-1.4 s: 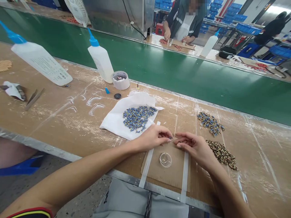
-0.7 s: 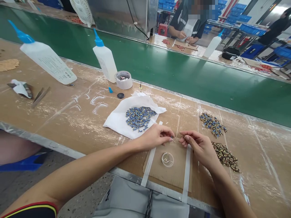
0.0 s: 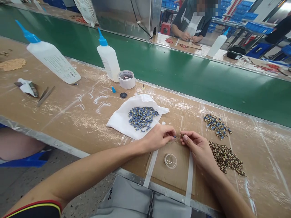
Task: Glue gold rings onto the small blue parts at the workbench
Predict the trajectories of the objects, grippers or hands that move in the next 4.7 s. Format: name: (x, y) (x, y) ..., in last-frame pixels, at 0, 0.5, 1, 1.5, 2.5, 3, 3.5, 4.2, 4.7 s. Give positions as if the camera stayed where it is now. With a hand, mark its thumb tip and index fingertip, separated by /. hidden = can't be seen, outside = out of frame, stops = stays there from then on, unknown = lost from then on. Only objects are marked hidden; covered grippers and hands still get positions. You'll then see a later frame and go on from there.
small gold ring: (181, 133) (178, 134) (176, 136) (176, 138) (178, 135) (176, 139) stops
right hand: (184, 136)/(181, 134) (179, 136)/(178, 136) (177, 138)/(178, 140) (176, 140)/(178, 145) (179, 138)/(178, 137) (177, 140)/(177, 145) (179, 138)/(176, 140) (180, 138)/(178, 140) (179, 139)/(178, 143)

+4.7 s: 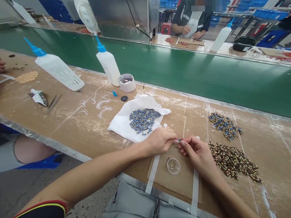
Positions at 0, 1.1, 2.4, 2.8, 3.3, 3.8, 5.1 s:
small blue part: (178, 141) (181, 141) (177, 144) (180, 139) (233, 125) hidden hidden
small gold ring: (180, 140) (182, 140) (179, 143) (181, 139) (234, 124) hidden hidden
left hand: (176, 141)/(174, 145) (178, 141)/(172, 147) (170, 143)/(172, 147) (173, 132)/(175, 133) (157, 115)/(157, 114) (156, 116)/(156, 115) (160, 119)/(161, 119)
right hand: (181, 142)/(181, 146) (183, 143)/(181, 141) (181, 144)/(182, 149) (185, 140)/(183, 144) (234, 125)/(238, 121) (226, 125)/(228, 120) (214, 128)/(211, 127)

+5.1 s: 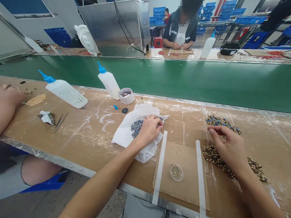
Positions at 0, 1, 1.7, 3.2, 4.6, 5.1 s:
small blue part: hidden (161, 127) (175, 147) (181, 151) (178, 151) (178, 149)
thin wooden glue stick: (176, 170) (176, 170) (178, 170) (187, 147) (180, 173) (178, 169)
left hand: (160, 126)/(161, 127) (159, 127)/(162, 128) (175, 149)/(176, 148) (181, 155)/(180, 153) (178, 153)/(179, 152) (177, 150)/(177, 150)
right hand: (212, 131)/(209, 130) (183, 160)/(179, 159) (180, 169)/(176, 170) (192, 146)/(190, 145) (186, 170)/(182, 174) (218, 136)/(217, 136)

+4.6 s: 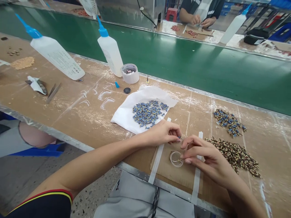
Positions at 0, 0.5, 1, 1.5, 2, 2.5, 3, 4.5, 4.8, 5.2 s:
small gold ring: hidden hidden hidden hidden hidden (208, 130) (188, 130) (180, 137) (180, 134) (183, 133)
left hand: (179, 141)/(180, 140) (179, 138)/(178, 138) (179, 138)/(178, 138) (179, 138)/(178, 138) (179, 138)/(178, 138) (180, 138)/(178, 137) (181, 137)/(182, 136) (174, 136)/(173, 140) (176, 135)/(176, 138) (178, 133)/(175, 133)
right hand: (187, 158)/(183, 162) (224, 130)/(222, 130) (213, 137)/(212, 139) (213, 135)/(214, 139) (214, 133)/(208, 129) (208, 131)/(208, 134) (190, 133)/(189, 132) (182, 139)/(184, 145) (182, 137)/(183, 141) (185, 134)/(186, 136)

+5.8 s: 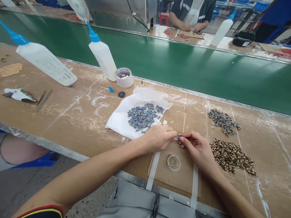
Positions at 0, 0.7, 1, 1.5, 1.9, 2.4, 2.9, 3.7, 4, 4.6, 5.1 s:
small blue part: (178, 137) (178, 140) (177, 141) (178, 139) (179, 140) (179, 138) (178, 139) (177, 136) (218, 121) hidden hidden
small gold ring: (180, 136) (179, 139) (179, 140) (180, 140) (180, 140) (181, 137) (179, 139) (178, 136) (220, 120) hidden hidden
small blue part: hidden hidden hidden hidden hidden hidden hidden hidden hidden (163, 115) (171, 128)
left hand: (174, 139)/(170, 140) (172, 141)/(172, 143) (170, 140)/(172, 144) (176, 141)/(170, 146) (177, 142)/(173, 142) (177, 138)/(172, 141) (171, 139)/(172, 143) (173, 135)/(174, 137) (160, 113)/(159, 115) (161, 115)/(161, 116) (168, 126)/(171, 131)
right hand: (181, 139)/(180, 140) (180, 141)/(181, 146) (180, 142)/(182, 147) (182, 144)/(179, 138) (182, 140)/(179, 139) (183, 137)/(181, 138) (180, 141)/(180, 143) (180, 138)/(179, 141) (221, 120)/(219, 121) (201, 137)/(195, 135) (178, 160)/(174, 159)

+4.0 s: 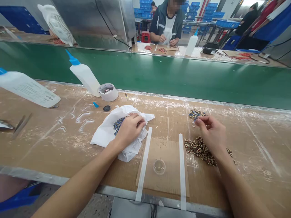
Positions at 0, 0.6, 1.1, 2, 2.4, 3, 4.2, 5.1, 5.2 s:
small blue part: hidden (146, 123) (154, 135) (160, 145) (164, 149) (164, 149) (161, 147) (160, 144) (160, 144)
thin wooden glue stick: (160, 165) (160, 165) (160, 165) (160, 168) (170, 150) (170, 144) (160, 171) (160, 166) (160, 166)
left hand: (144, 122)/(143, 124) (144, 124)/(144, 125) (151, 133)/(154, 137) (157, 146)/(161, 146) (163, 151)/(165, 151) (164, 154)/(165, 152) (160, 149)/(163, 148) (158, 146)/(160, 145) (158, 146)/(159, 145)
right hand: (196, 120)/(197, 121) (178, 139)/(174, 137) (161, 165)/(157, 164) (163, 164)/(163, 170) (173, 147)/(173, 149) (172, 145)/(172, 144) (164, 170)/(161, 174) (185, 138)/(186, 141) (186, 137)/(187, 141)

